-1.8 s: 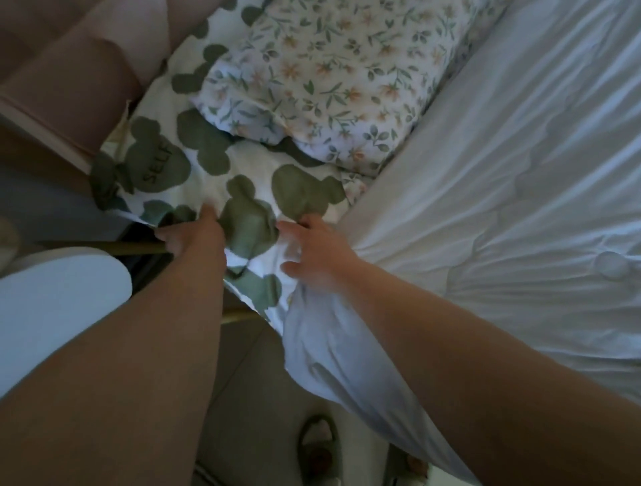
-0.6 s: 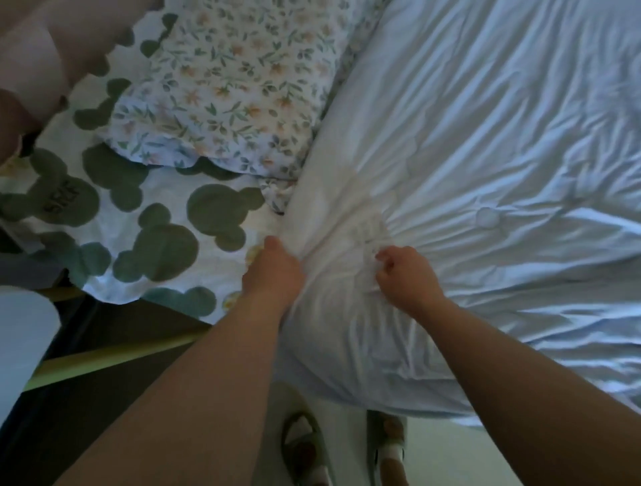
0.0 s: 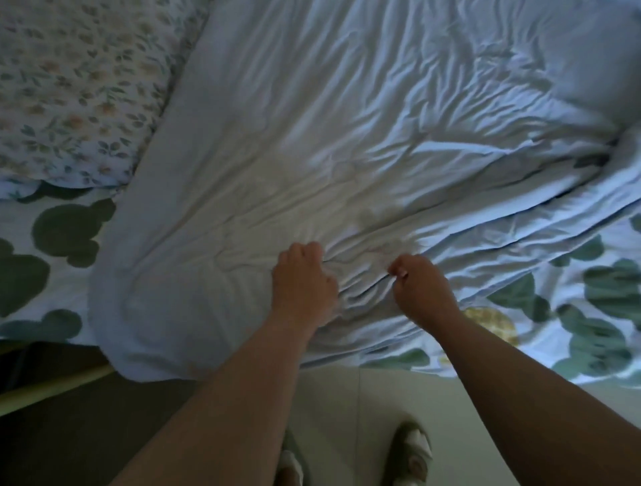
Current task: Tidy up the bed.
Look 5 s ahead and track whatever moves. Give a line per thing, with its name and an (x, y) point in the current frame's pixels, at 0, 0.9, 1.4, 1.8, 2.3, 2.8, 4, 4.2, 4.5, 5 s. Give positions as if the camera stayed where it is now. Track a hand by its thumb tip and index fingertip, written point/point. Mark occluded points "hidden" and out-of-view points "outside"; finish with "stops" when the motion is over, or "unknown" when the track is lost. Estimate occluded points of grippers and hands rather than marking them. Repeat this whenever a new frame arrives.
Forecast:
light grey quilt: (361, 150) (388, 154) (378, 147) (390, 162) (415, 184) (450, 171) (592, 198) (625, 202) outside outside
green bear-print bed sheet: (50, 261) outside outside stops
left hand: (326, 279)/(317, 254) (475, 301)/(469, 290) (463, 278)/(460, 255) (454, 301)/(451, 296) (456, 334)/(448, 315) (500, 369)/(474, 334) outside/(633, 353) outside outside outside
right hand: (403, 274)/(390, 271) (568, 316)/(559, 317) (566, 274)/(536, 245) (528, 287)/(522, 285) (533, 340)/(534, 342) (549, 368)/(560, 345) outside outside outside outside

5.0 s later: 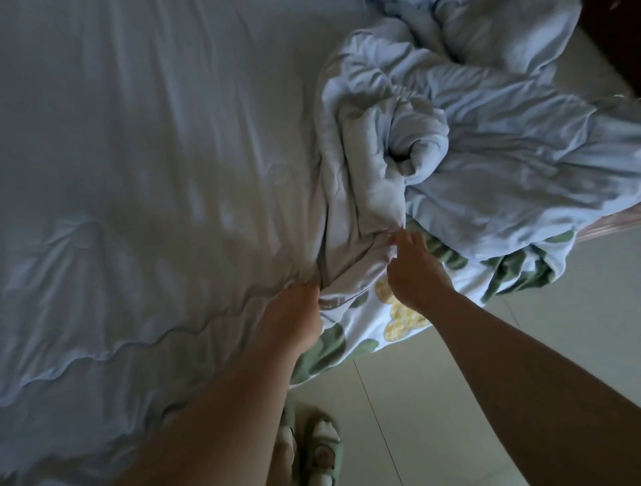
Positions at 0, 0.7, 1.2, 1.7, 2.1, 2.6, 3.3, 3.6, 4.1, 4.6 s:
light grey quilt: (250, 160) (368, 132) (407, 75) (422, 59) (497, 59) (475, 87) (462, 86) (443, 104) (392, 134) (391, 160)
green bear-print bed sheet: (461, 281) (461, 281) (419, 268) (452, 242) (571, 236) (566, 212) outside stops
left hand: (307, 302)/(314, 287) (505, 250)/(486, 177) (425, 165)/(403, 149) (405, 179)/(381, 169) (571, 172)/(611, 97) (507, 202)/(496, 174) (534, 145)/(523, 152) (431, 203)/(412, 177) (375, 227)/(366, 199) (433, 302)/(432, 272)
right hand: (389, 258)/(389, 240) (545, 172)/(595, 157) (518, 197)/(528, 164) (623, 215)/(631, 209) (600, 177)/outside outside (624, 157)/(609, 167) (616, 147)/(625, 130) (507, 208)/(489, 208) (516, 255)/(515, 212)

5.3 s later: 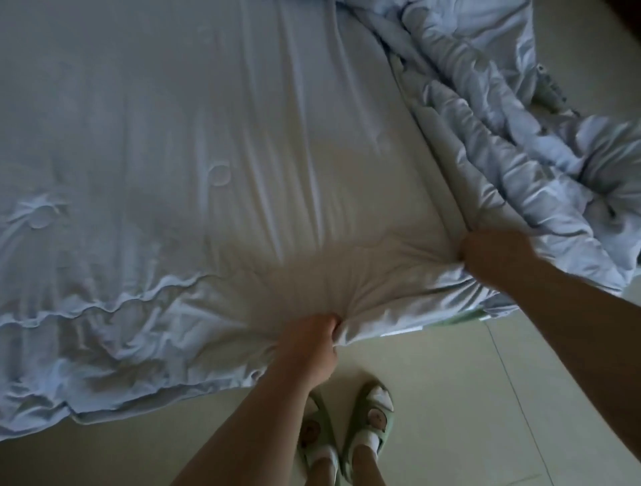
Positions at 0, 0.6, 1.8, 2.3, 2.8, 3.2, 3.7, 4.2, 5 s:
light grey quilt: (290, 170) (305, 180) (228, 108) (228, 108) (228, 108) (228, 108) (228, 108) (228, 108) (310, 121)
left hand: (331, 335)/(340, 326) (361, 348)/(355, 341) unknown
right hand: (464, 254)/(462, 249) (462, 322)/(430, 311) unknown

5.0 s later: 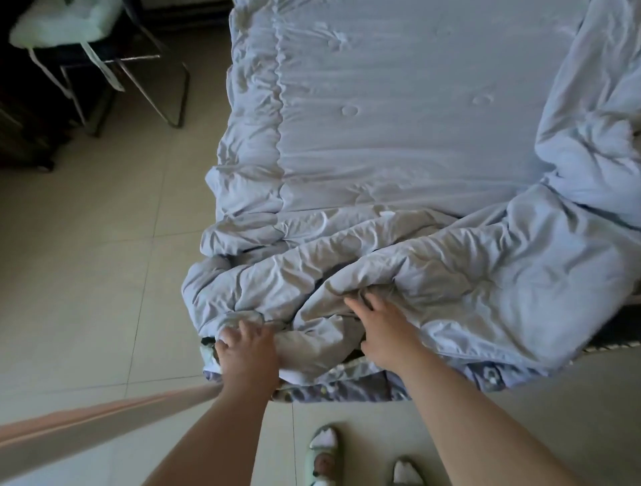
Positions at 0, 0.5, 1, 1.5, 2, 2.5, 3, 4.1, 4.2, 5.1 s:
light grey quilt: (411, 180) (397, 192) (397, 216) (394, 224) (389, 226) (400, 218) (396, 228) (416, 213) (409, 216) (402, 154)
left hand: (265, 369)/(263, 327) (335, 408)/(315, 418) (264, 361)/(242, 330) (223, 398)/(215, 393) (219, 395)/(208, 393) (412, 355)/(390, 342) (407, 393)/(399, 378) (585, 364)/(558, 358) (611, 367)/(572, 337) (425, 208)/(402, 212)
right hand: (368, 335)/(346, 295) (389, 347)/(390, 355) (393, 349)/(391, 344) (378, 397)/(365, 344) (365, 357)/(362, 337) (478, 351)/(486, 321) (531, 378)/(523, 371) (640, 352)/(620, 322) (637, 335)/(617, 304) (575, 187)/(566, 144)

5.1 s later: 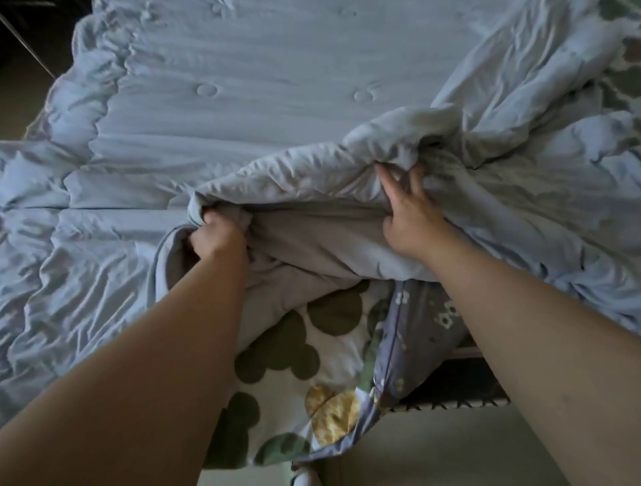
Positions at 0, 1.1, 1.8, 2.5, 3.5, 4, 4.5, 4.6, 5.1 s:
light grey quilt: (301, 150) (401, 142) (276, 134) stops
green bear-print bed sheet: (295, 366) (295, 366) outside (525, 269) outside outside outside outside outside
purple floral mattress pad: (416, 331) (416, 331) (508, 247) (598, 393) (614, 459) outside outside outside outside
left hand: (219, 221)/(197, 223) (448, 253)/(446, 232) (485, 263)/(412, 250) (571, 415)/(545, 380) outside outside outside outside outside
right hand: (392, 214)/(380, 158) (566, 266)/(595, 255) (525, 194)/(501, 152) outside/(638, 317) outside outside outside outside outside

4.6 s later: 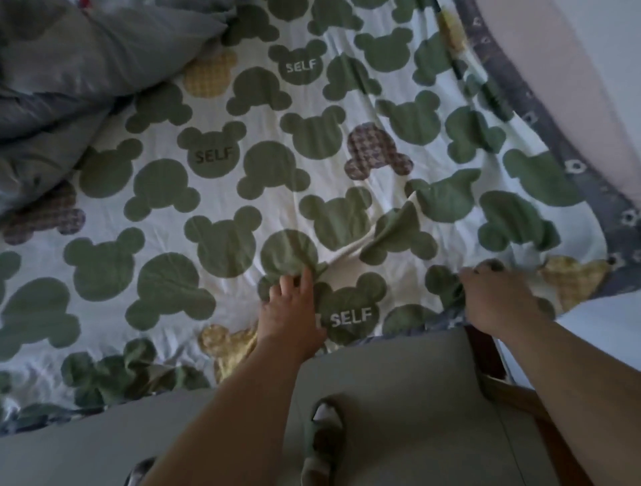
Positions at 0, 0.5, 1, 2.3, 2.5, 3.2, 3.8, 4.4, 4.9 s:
light grey quilt: (65, 65) (65, 65) (65, 65) (65, 65) (65, 65) (65, 65) (65, 65) (65, 65) outside
green bear-print bed sheet: (290, 190) (311, 203) (319, 203) (354, 121) (16, 302) stops
purple floral mattress pad: (591, 190) (602, 203) (602, 203) hidden hidden hidden hidden hidden hidden
left hand: (326, 323)/(303, 266) (344, 350)/(345, 290) (365, 338)/(368, 334) (396, 221)/(392, 211) (388, 223)/(386, 202) (295, 281)/(293, 262) outside outside outside
right hand: (465, 298)/(460, 277) (431, 333)/(403, 276) (462, 301)/(461, 306) (567, 240)/(583, 225) (510, 247)/(521, 214) (389, 223)/(390, 208) (136, 221)/(138, 212) outside outside

